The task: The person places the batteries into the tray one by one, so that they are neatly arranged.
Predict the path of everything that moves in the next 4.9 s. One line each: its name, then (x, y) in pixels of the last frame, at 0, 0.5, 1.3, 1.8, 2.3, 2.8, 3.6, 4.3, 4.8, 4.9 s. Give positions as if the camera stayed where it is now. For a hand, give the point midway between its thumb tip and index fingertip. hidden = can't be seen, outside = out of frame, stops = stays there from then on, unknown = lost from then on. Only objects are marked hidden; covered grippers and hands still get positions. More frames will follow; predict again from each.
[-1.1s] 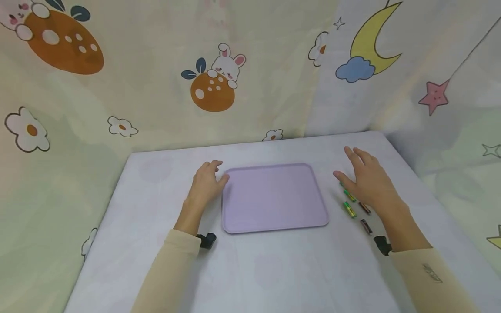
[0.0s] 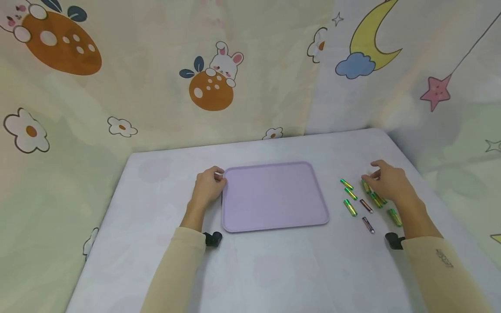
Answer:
green and gold battery: (366, 186) (363, 185) (346, 177) (322, 175) (290, 184) (264, 191) (233, 202) (226, 203) stops
right hand: (372, 172) (370, 180) (349, 171) (322, 169) (292, 178) (265, 184) (232, 196) (260, 196) (301, 195) (310, 195)

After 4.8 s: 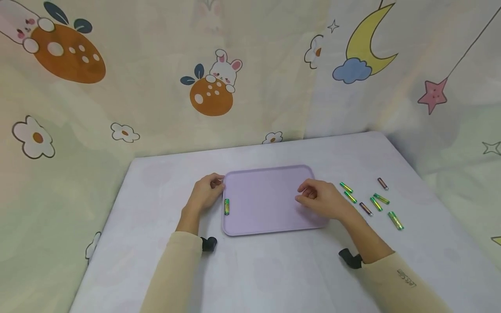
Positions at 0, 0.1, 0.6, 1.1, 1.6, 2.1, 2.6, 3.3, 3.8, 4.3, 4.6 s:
green and gold battery: (395, 220) (395, 220) (395, 220) (395, 220) (395, 220) (391, 213) (356, 196) (295, 189) (265, 198) (245, 202) (231, 209)
right hand: (300, 197) (309, 198) (350, 198) (392, 204) (402, 215) (398, 216) (360, 198) (298, 191) (267, 199) (247, 202) (246, 200)

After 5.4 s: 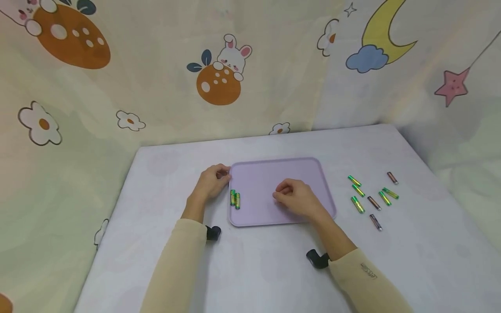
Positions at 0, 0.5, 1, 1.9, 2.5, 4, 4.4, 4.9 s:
green and gold battery: (358, 204) (358, 204) (358, 204) (358, 204) (359, 205) (275, 189) (260, 195) (242, 200)
right hand: (277, 195) (298, 198) (320, 198) (360, 196) (362, 204) (276, 187) (261, 193) (255, 194)

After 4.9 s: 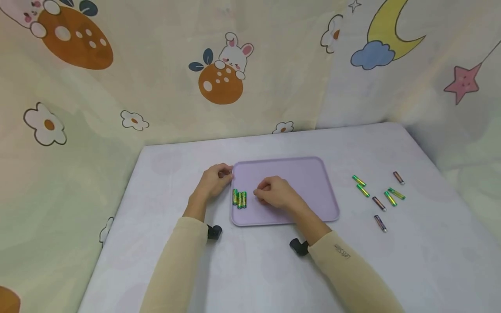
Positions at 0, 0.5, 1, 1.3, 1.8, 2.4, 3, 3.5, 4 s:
green and gold battery: (359, 180) (359, 180) (359, 180) (359, 180) (359, 180) (358, 180) (353, 178) (309, 180) (278, 190)
right hand: (257, 193) (297, 183) (337, 173) (352, 170) (361, 170) (363, 175) (355, 174) (310, 176) (278, 186)

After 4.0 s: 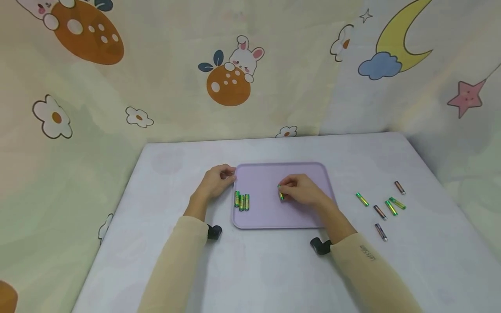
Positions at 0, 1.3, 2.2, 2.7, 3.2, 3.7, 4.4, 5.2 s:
green and gold battery: (281, 194) (251, 201) stops
green and gold battery: (362, 199) (362, 199) (362, 199) (362, 199) (361, 196) (346, 193) (304, 190) (258, 201)
right hand: (282, 190) (289, 199) (353, 192) (365, 191) (363, 196) (347, 192) (305, 188) (271, 194)

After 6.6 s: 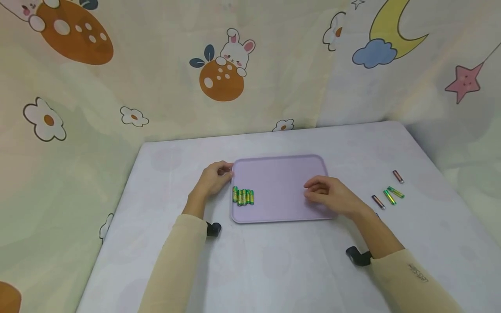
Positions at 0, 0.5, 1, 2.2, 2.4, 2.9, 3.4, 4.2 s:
green and gold battery: (395, 192) (395, 192) hidden (393, 191) (392, 190) (386, 186) (355, 180) (296, 180)
right hand: (308, 193) (341, 192) (377, 183) (399, 191) (398, 192) (389, 187) (359, 180) (298, 182)

